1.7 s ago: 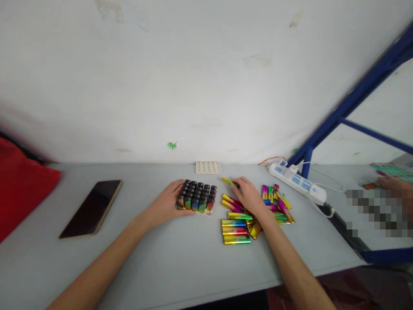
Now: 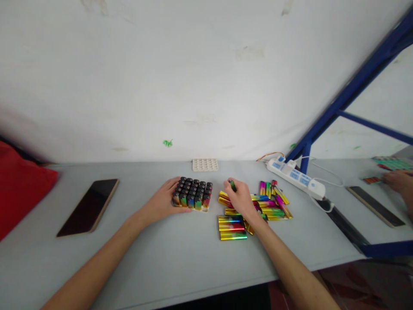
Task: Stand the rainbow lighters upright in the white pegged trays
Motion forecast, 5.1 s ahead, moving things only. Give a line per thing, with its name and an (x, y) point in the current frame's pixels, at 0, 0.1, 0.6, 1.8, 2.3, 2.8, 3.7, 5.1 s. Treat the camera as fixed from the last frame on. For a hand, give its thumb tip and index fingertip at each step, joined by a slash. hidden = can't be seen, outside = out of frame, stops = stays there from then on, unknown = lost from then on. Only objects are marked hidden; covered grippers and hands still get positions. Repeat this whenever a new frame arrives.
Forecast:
white tray full of lighters: (192, 197) (192, 197) (193, 194) (194, 177) (210, 165) stops
white pegged tray: (205, 164) (205, 164) (205, 164) (231, 167) (201, 190) (196, 192) (206, 194) (208, 193)
green and gold lighter: (233, 186) (232, 186) (216, 197) hidden hidden hidden hidden hidden
magenta and gold lighter: hidden hidden hidden hidden hidden hidden (254, 189) (226, 182)
left hand: (189, 209)/(187, 184) (189, 209)/(187, 184) (193, 206)/(190, 182) (192, 185)/(183, 179) (198, 174)/(194, 169) (184, 198)/(185, 186) (194, 204)/(196, 188) (200, 206)/(196, 189)
right hand: (223, 181)/(231, 192) (222, 180)/(228, 190) (213, 193)/(224, 203) (237, 176)/(234, 174) (211, 198)/(209, 195) (237, 179)/(232, 180) (245, 187)/(243, 184) (214, 177)/(224, 188)

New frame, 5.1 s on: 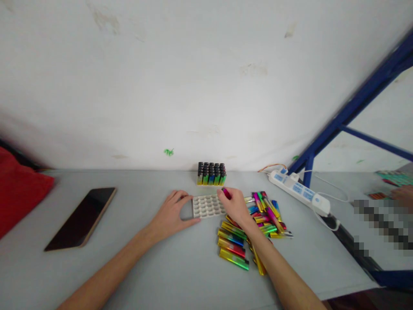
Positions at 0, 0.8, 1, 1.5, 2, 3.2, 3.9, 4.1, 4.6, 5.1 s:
magenta and gold lighter: (227, 195) (210, 197) (201, 194) (198, 194) stops
silver and gold lighter: hidden hidden hidden hidden (251, 260) (246, 248) (232, 205) (223, 185) (220, 192) (207, 202)
right hand: (216, 189)/(225, 201) (202, 194)/(210, 202) (193, 193)/(204, 199) (189, 195)/(202, 197) (196, 198)/(202, 195) (246, 246)/(242, 236) (226, 200)/(225, 205) (214, 179)/(221, 193) (213, 187)/(221, 201) (204, 194)/(209, 207)

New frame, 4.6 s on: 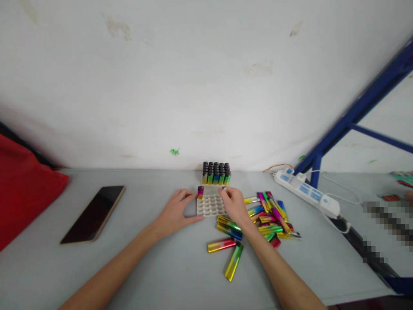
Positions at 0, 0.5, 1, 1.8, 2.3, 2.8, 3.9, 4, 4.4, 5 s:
silver and gold lighter: (225, 191) (212, 201) (203, 196) (201, 195) (201, 195) (201, 195) (201, 195) (201, 195) hidden hidden
green and gold lighter: (234, 262) (234, 262) (234, 262) (234, 263) (232, 194) (229, 190) (213, 198) (208, 197) (203, 201) (200, 200)
right hand: (218, 185)/(226, 200) (209, 192)/(214, 205) (200, 198)/(204, 198) (238, 262)/(227, 262) (227, 190)/(226, 194) (223, 184)/(222, 194) (208, 195)/(210, 198) (207, 193)/(209, 197) (199, 201)/(203, 202) (227, 249)/(225, 245)

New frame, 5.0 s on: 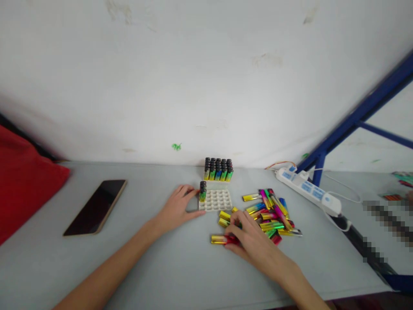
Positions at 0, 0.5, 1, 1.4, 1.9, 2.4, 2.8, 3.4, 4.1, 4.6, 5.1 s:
white pegged tray: (215, 201) (215, 201) (214, 202) (213, 202) (211, 204) (205, 206) (216, 201) stops
red and gold lighter: (224, 240) (229, 188) (234, 187) (229, 195) (215, 200) (202, 201) stops
blue and gold lighter: (225, 224) (225, 224) (225, 224) (225, 224) (225, 224) (228, 225) (231, 226) (235, 194) (227, 194) stops
right hand: (229, 244)/(226, 240) (226, 181)/(227, 189) (225, 179)/(228, 195) (219, 190)/(224, 202) (209, 193)/(218, 207) (200, 203)/(205, 202) (232, 229)/(231, 220) (231, 191)/(230, 189) (224, 177)/(223, 198) unknown

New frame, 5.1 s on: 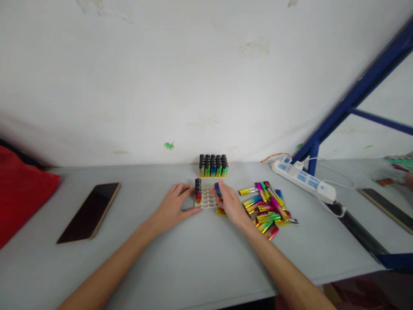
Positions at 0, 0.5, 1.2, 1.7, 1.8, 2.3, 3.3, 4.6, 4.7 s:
blue and gold lighter: (218, 190) (205, 197) (194, 204) stops
silver and gold lighter: (248, 191) (248, 191) (248, 191) (241, 189) (238, 185) (228, 188) (225, 188) (204, 190) (204, 191)
left hand: (200, 209)/(197, 193) (201, 209)/(198, 194) (200, 208)/(196, 194) (199, 208)/(196, 193) (200, 209)/(196, 192) (199, 211)/(195, 194) (197, 212)/(195, 195) (197, 217)/(196, 197) (197, 216)/(195, 198)
right hand: (218, 179)/(209, 194) (204, 194)/(203, 196) (204, 196)/(208, 198) (239, 192)/(237, 190) (235, 188)/(233, 185) (222, 180)/(224, 190) (215, 185)/(224, 196) (200, 192)/(204, 195) (200, 192)/(203, 195)

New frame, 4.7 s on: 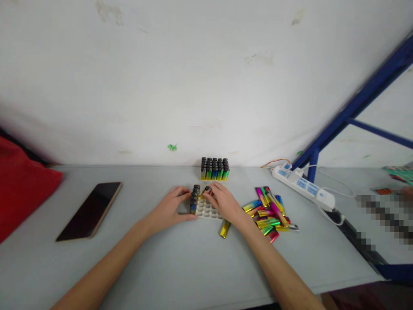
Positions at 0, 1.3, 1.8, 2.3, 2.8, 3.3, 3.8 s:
green and gold lighter: (225, 228) (221, 183) (222, 191) (222, 197) (209, 194) (202, 195) (202, 195)
right hand: (201, 194)/(203, 197) (220, 181)/(230, 186) unknown

